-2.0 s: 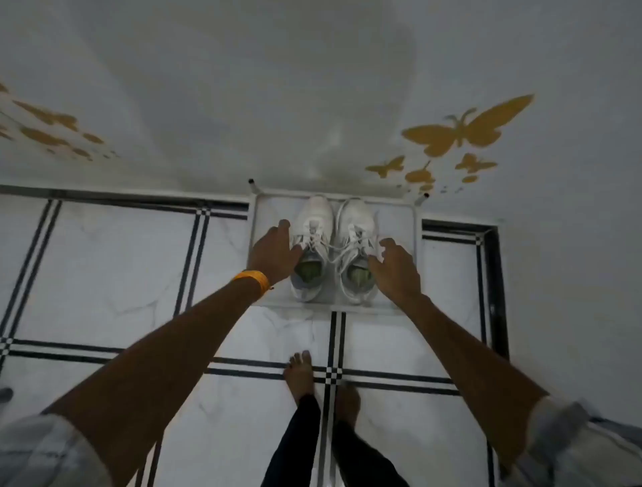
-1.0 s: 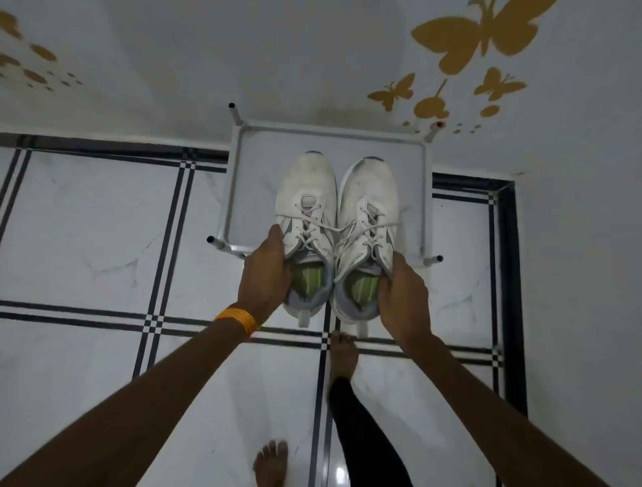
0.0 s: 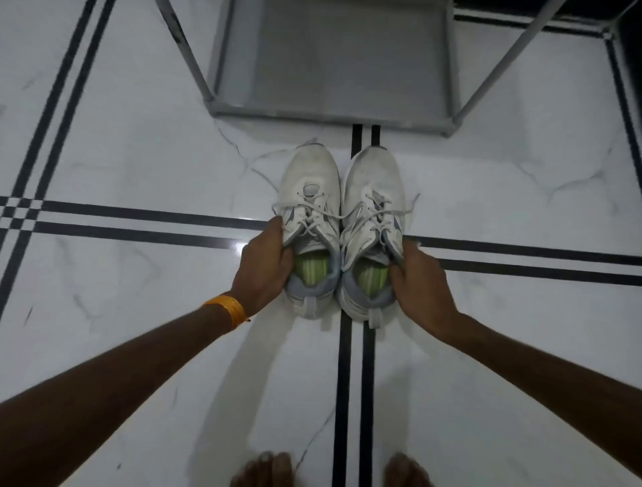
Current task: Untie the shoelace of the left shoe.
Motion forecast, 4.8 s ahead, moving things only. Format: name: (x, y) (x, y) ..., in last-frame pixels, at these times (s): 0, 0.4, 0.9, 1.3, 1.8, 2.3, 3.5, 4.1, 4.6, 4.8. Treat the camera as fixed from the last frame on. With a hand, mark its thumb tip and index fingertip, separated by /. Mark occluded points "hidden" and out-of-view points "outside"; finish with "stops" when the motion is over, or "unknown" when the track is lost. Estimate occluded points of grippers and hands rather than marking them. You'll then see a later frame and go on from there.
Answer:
white sneaker (left foot): (311, 229) (309, 251) (308, 249) (308, 254) (307, 257) (302, 287) (307, 279) (306, 282) (308, 255) (309, 244)
white sneaker (right foot): (370, 236) (368, 266) (369, 277) stops
left hand: (287, 244)/(289, 226) (301, 233)/(289, 219) (293, 223)/(292, 227) (305, 238)/(286, 242) (302, 235)/(273, 247) (352, 248)/(332, 238) (320, 152)/(333, 131) (332, 165)/(312, 194) (226, 200)/(221, 195) (228, 214)/(221, 212)
right hand: (398, 263)/(393, 258) (373, 236)/(403, 202) (328, 239)/(331, 253) (318, 242)/(347, 252) (326, 243)/(344, 255) (348, 174)/(370, 189) (385, 72)/(369, 87) (328, 168)/(328, 168) (436, 190)/(429, 195) (435, 222)/(429, 225)

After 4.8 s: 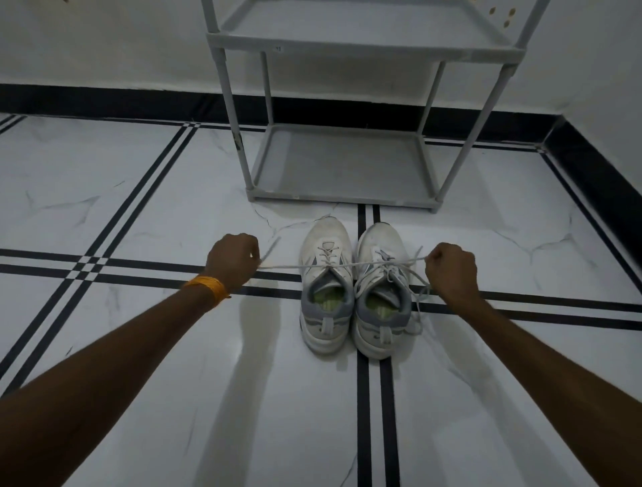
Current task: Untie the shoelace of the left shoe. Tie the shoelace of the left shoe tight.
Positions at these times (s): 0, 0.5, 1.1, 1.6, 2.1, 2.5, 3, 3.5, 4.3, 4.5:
white sneaker (left foot): (327, 283) (327, 284) (329, 291) stops
left hand: (261, 257)/(255, 257) (319, 265)/(318, 266) (303, 284)/(305, 284) (304, 282)/(305, 284) (303, 247)/(313, 264) (328, 254)/(332, 253) (331, 262)/(319, 255) (338, 261)/(320, 252) (336, 267)/(330, 262) (333, 269)/(330, 262)
right hand: (433, 261)/(428, 266) (343, 275)/(346, 279) (361, 285)/(359, 289) (332, 264)/(325, 263) (332, 268)/(330, 259) (333, 261)/(327, 258) (333, 272)/(327, 261) (331, 277)/(326, 259) (335, 270)/(333, 273) (338, 269)/(337, 282)

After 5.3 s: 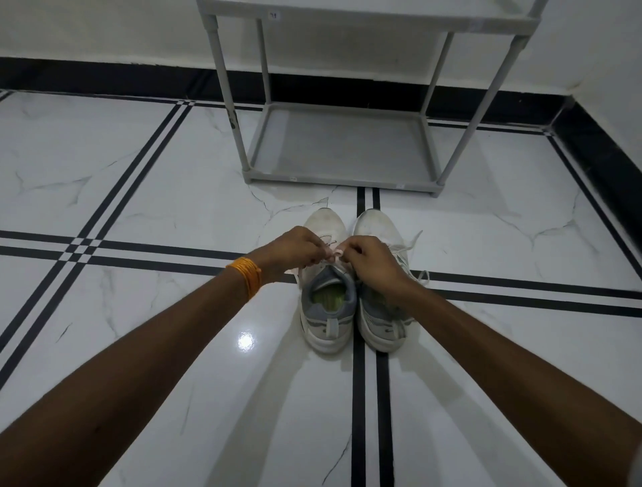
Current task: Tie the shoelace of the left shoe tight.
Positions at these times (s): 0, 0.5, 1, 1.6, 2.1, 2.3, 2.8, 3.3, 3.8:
left hand: (332, 251)/(331, 258) (323, 250)/(327, 254) (301, 256)/(303, 256) (296, 256)/(291, 238) (285, 240)/(278, 250) (281, 244)/(276, 250) (279, 246)/(276, 253) (311, 257)/(304, 262) (296, 253)/(301, 229)
right hand: (346, 249)/(341, 256) (332, 247)/(340, 249) (365, 256)/(367, 268) (357, 264)/(366, 267) (356, 263)/(363, 260) (363, 272)/(358, 247) (360, 271)/(363, 261) (339, 266)/(338, 263) (335, 267)/(340, 259)

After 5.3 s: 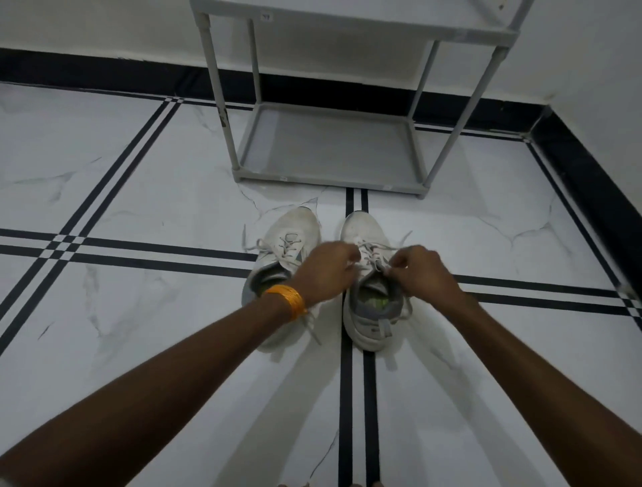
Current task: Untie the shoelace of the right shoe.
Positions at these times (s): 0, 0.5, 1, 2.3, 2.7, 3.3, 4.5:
left hand: (355, 264)/(357, 260) (362, 257)/(354, 271) (359, 279)/(346, 271) (390, 187)/(380, 212) (376, 230)/(379, 196) (385, 225)/(378, 234) (349, 260)/(351, 257)
right hand: (386, 272)/(389, 272) (394, 270)/(403, 274) (369, 275)/(399, 284) (380, 204)/(381, 213) (409, 138)/(397, 155) (383, 226)/(377, 224) (385, 266)/(382, 269)

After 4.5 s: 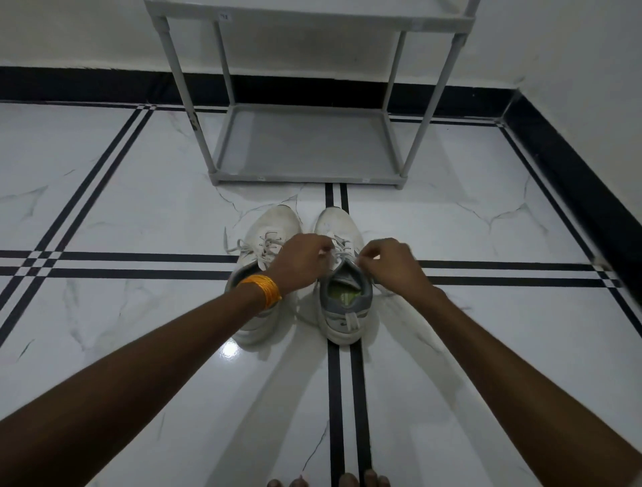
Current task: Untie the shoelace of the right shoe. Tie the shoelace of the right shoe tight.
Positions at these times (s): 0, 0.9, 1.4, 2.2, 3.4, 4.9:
left hand: (327, 254)/(330, 251) (316, 257)/(321, 257) (311, 263)/(315, 260) (313, 271)/(314, 263) (341, 242)/(329, 236) (339, 243)/(338, 241)
right hand: (363, 257)/(361, 260) (369, 260)/(374, 254) (360, 259)/(362, 263) (346, 250)/(338, 245) (343, 255)/(335, 242) (337, 261)/(331, 238)

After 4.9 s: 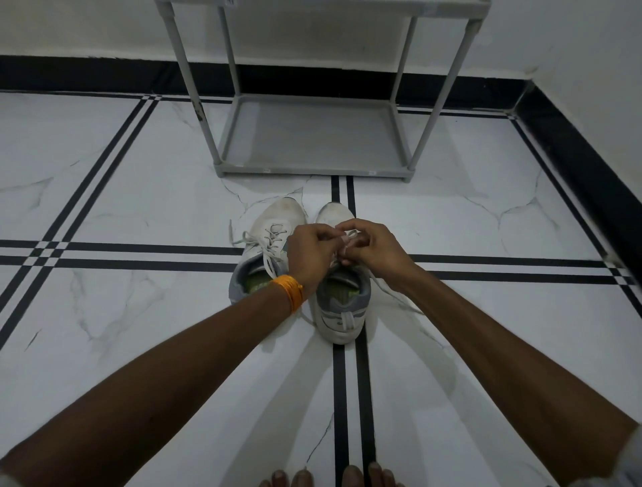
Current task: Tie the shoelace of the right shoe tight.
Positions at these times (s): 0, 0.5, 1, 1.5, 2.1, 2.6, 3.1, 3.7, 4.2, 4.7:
left hand: (345, 237)/(344, 235) (347, 236)/(341, 236) (340, 243)/(334, 244) (343, 246)/(344, 256) (341, 235)/(342, 246) (309, 247)/(305, 253) (303, 253)/(297, 248) (297, 254)/(298, 251) (305, 255)/(308, 247) (339, 265)/(345, 256)
right hand: (343, 255)/(337, 232) (343, 251)/(336, 233) (347, 241)/(344, 242) (350, 243)/(349, 247) (362, 241)/(367, 251) (384, 262)/(381, 277) (385, 252)/(387, 254) (404, 273)/(406, 279) (395, 270)/(395, 271) (363, 268)/(371, 269)

